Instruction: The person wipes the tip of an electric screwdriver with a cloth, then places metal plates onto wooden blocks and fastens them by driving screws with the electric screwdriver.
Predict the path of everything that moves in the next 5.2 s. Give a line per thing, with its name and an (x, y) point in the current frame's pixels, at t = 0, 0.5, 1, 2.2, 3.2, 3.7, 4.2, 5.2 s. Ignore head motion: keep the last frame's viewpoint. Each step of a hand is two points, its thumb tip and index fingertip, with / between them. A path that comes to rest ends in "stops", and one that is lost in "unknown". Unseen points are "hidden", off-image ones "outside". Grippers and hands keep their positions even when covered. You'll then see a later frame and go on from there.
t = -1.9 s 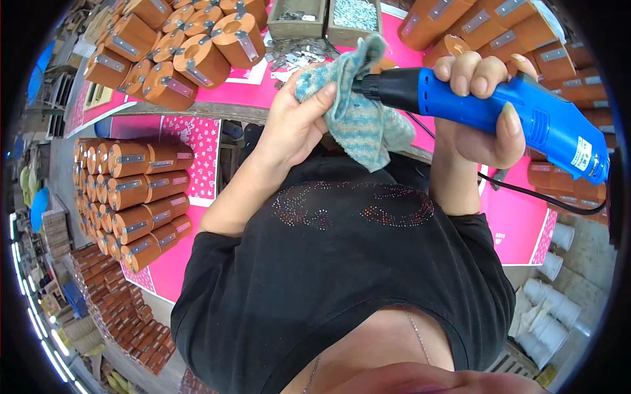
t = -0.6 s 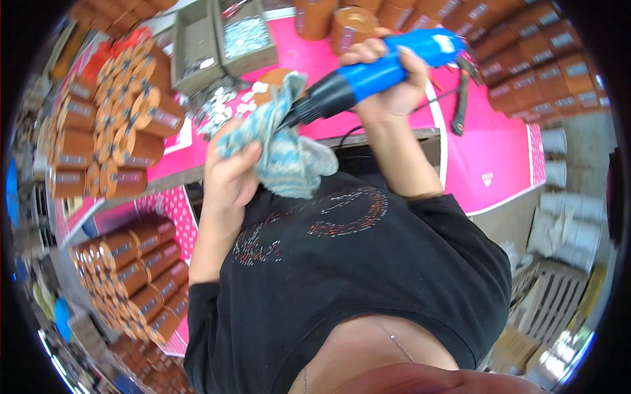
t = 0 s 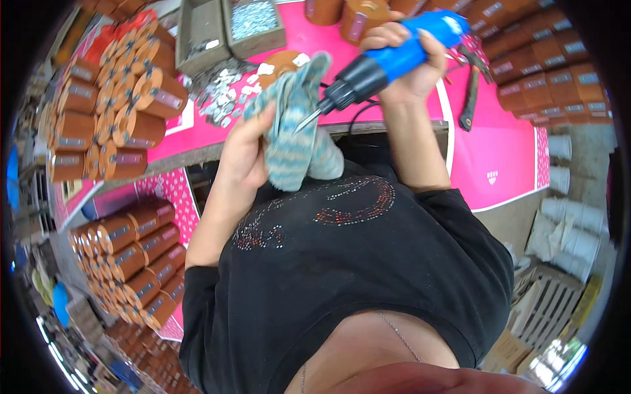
blue electric screwdriver: (392, 61) (417, 60) (441, 58) (560, 167) (489, 91) (471, 82) (477, 85) (462, 77)
blue and white striped cloth: (294, 128) (304, 125) (288, 82) (458, 48) (446, 55) stops
small metal plate: hidden hidden hidden hidden hidden (245, 97) (256, 75) (295, 91)
left hand: (263, 105)/(290, 93) (292, 99)/(314, 90) (240, 64)/(272, 46) (461, 35)/(464, 25) (227, 93)/(227, 86) (249, 99)/(239, 91) (252, 81)/(249, 71) (293, 102)/(291, 83)
right hand: (428, 39)/(399, 17) (457, 52)/(432, 16) (472, 52)/(454, 33) (573, 193)/(585, 179) (524, 112)/(528, 57) (512, 95)/(509, 36) (518, 98)/(515, 42) (505, 83)/(494, 27)

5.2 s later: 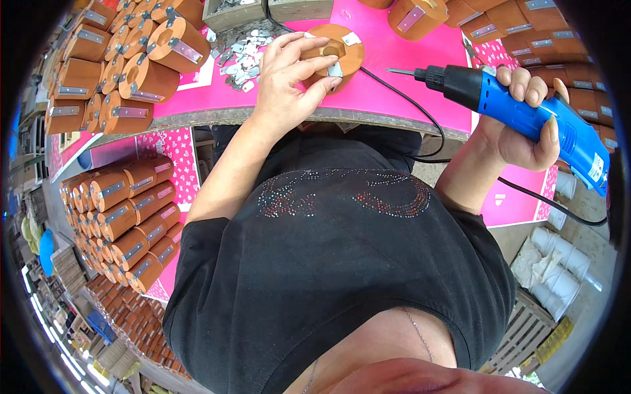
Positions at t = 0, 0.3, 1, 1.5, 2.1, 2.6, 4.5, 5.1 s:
blue electric screwdriver: (518, 113) (518, 110) (533, 131) (533, 123) (527, 103) (520, 85) (383, 13) (373, 11)
small silver screw: hidden hidden hidden outside (351, 48) (353, 56) (336, 66) (329, 64)
left hand: (331, 80)/(335, 60) (332, 82)/(332, 61) outside outside (340, 56)/(349, 44) (339, 63)/(346, 55) (341, 74)/(334, 62) (343, 75)/(332, 62)
right hand: (554, 136)/(563, 83) (551, 135)/(558, 77) (560, 156)/(577, 107) (565, 150)/(580, 104) unknown

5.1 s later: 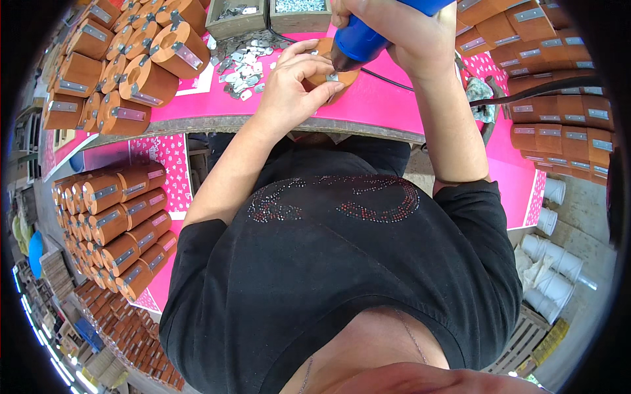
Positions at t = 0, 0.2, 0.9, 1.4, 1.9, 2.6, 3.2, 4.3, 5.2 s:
blue electric screwdriver: (375, 28) (371, 26) (488, 57) (496, 90) (503, 107) (522, 119) (539, 158) (532, 93) (518, 108)
orange cylindrical wooden block: (331, 71) (331, 71) (328, 65) (271, 39) outside outside hidden hidden hidden
orange cylindrical wooden block: (410, 27) (410, 27) (410, 27) (410, 27) (410, 27) (410, 27) (415, 23) (340, 75) (338, 81)
small metal plate: (332, 77) (332, 77) (331, 79) (296, 55) hidden hidden hidden hidden hidden
left hand: (339, 87)/(328, 74) (339, 87)/(328, 74) (336, 93)/(334, 65) (311, 77)/(293, 42) unknown
right hand: outside outside (507, 60)/(500, 13) (515, 91)/(514, 55) (520, 108)/(524, 75) (518, 112)/(527, 82) (541, 158)/(555, 126) (552, 101)/(556, 62) (540, 120)/(542, 72)

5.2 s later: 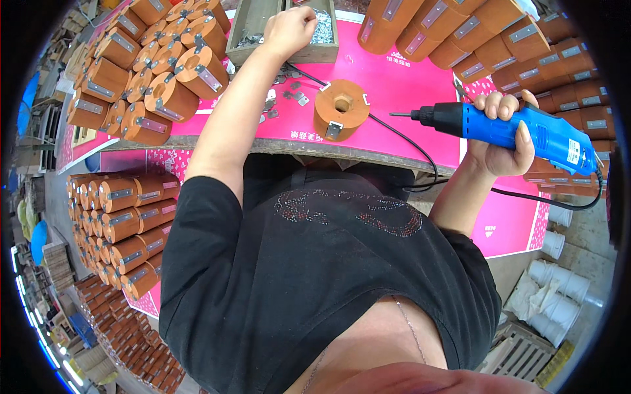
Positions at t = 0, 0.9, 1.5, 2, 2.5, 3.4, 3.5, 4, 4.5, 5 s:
blue electric screwdriver: (503, 128) (485, 118) (480, 134) (487, 136) (480, 125) (477, 128) (477, 128) (467, 122) (452, 111) (433, 92)
small metal plate: hidden hidden hidden hidden (246, 113) (339, 118) (336, 118) stops
small silver screw: hidden (355, 99) (355, 122) (350, 110) (347, 110) (357, 114) (356, 115) (347, 118) (339, 117) (335, 115)
left hand: (316, 23)/(312, 20) (345, 102)/(350, 97) (354, 123)/(355, 118) (259, 83)/(260, 70) (249, 115)/(240, 108) (334, 119)/(335, 111) (331, 122)/(331, 112) (328, 127)/(337, 113) (334, 126)/(334, 113) (335, 126)/(335, 113)
right hand: (525, 136)/(526, 89) (519, 134)/(521, 71) (505, 157)/(515, 76) (528, 160)/(537, 90) (523, 147)/(524, 81) (521, 150)/(521, 87) (520, 145)/(517, 84) (507, 132)/(502, 70) (484, 119)/(477, 52) (436, 78)/(447, 24)

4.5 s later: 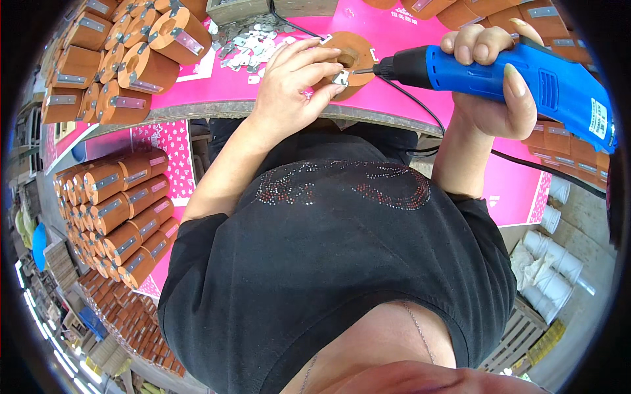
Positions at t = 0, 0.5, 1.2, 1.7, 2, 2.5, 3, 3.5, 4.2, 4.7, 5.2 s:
blue electric screwdriver: (488, 79) (472, 55) (434, 19) (434, 22) (437, 22) (441, 23) (481, 33) (516, 83) (530, 102) (508, 85) (497, 74)
left hand: (336, 84)/(336, 70) (337, 85)/(337, 70) (343, 76)/(340, 75) (343, 83)/(339, 74) (343, 89)/(339, 72) (346, 89)/(341, 73) (345, 93)/(342, 68) outside outside (311, 41)/(319, 35) (329, 51)/(328, 29)
right hand: (522, 95)/(522, 21) (485, 40)/outside outside outside outside (393, 28)/outside (505, 39)/outside (547, 93)/(550, 33) (561, 121)/(570, 62) (561, 112)/(564, 46) (556, 111)/(556, 37)

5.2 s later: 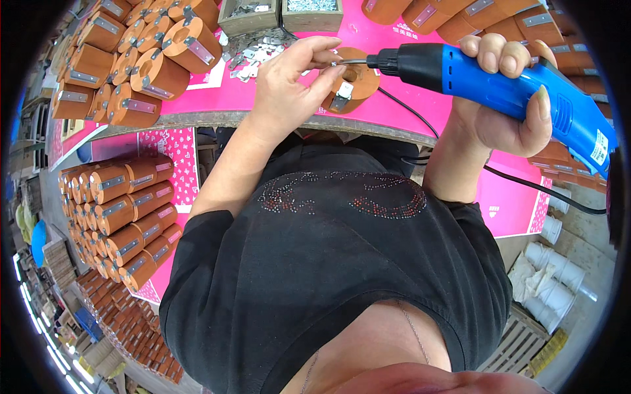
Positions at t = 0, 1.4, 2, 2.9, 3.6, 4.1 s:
blue electric screwdriver: (488, 84) (498, 103) (495, 97) (502, 102) (498, 101) (495, 93)
small metal plate: hidden hidden hidden (284, 69) (341, 57) (337, 59)
small silver screw: (334, 63) (348, 85) (340, 86) (361, 79) (369, 77) (365, 74)
left hand: (335, 65)/(335, 44) (343, 82)/(356, 60) (350, 92)/(358, 64) (279, 75)/(276, 70) (331, 55)/(337, 49) (328, 55)/(332, 50)
right hand: (544, 114)/(543, 43) (536, 135)/(554, 51) (531, 116)/(532, 43) (538, 117)/(542, 58) (544, 122)/(543, 63) (542, 113)/(542, 52)

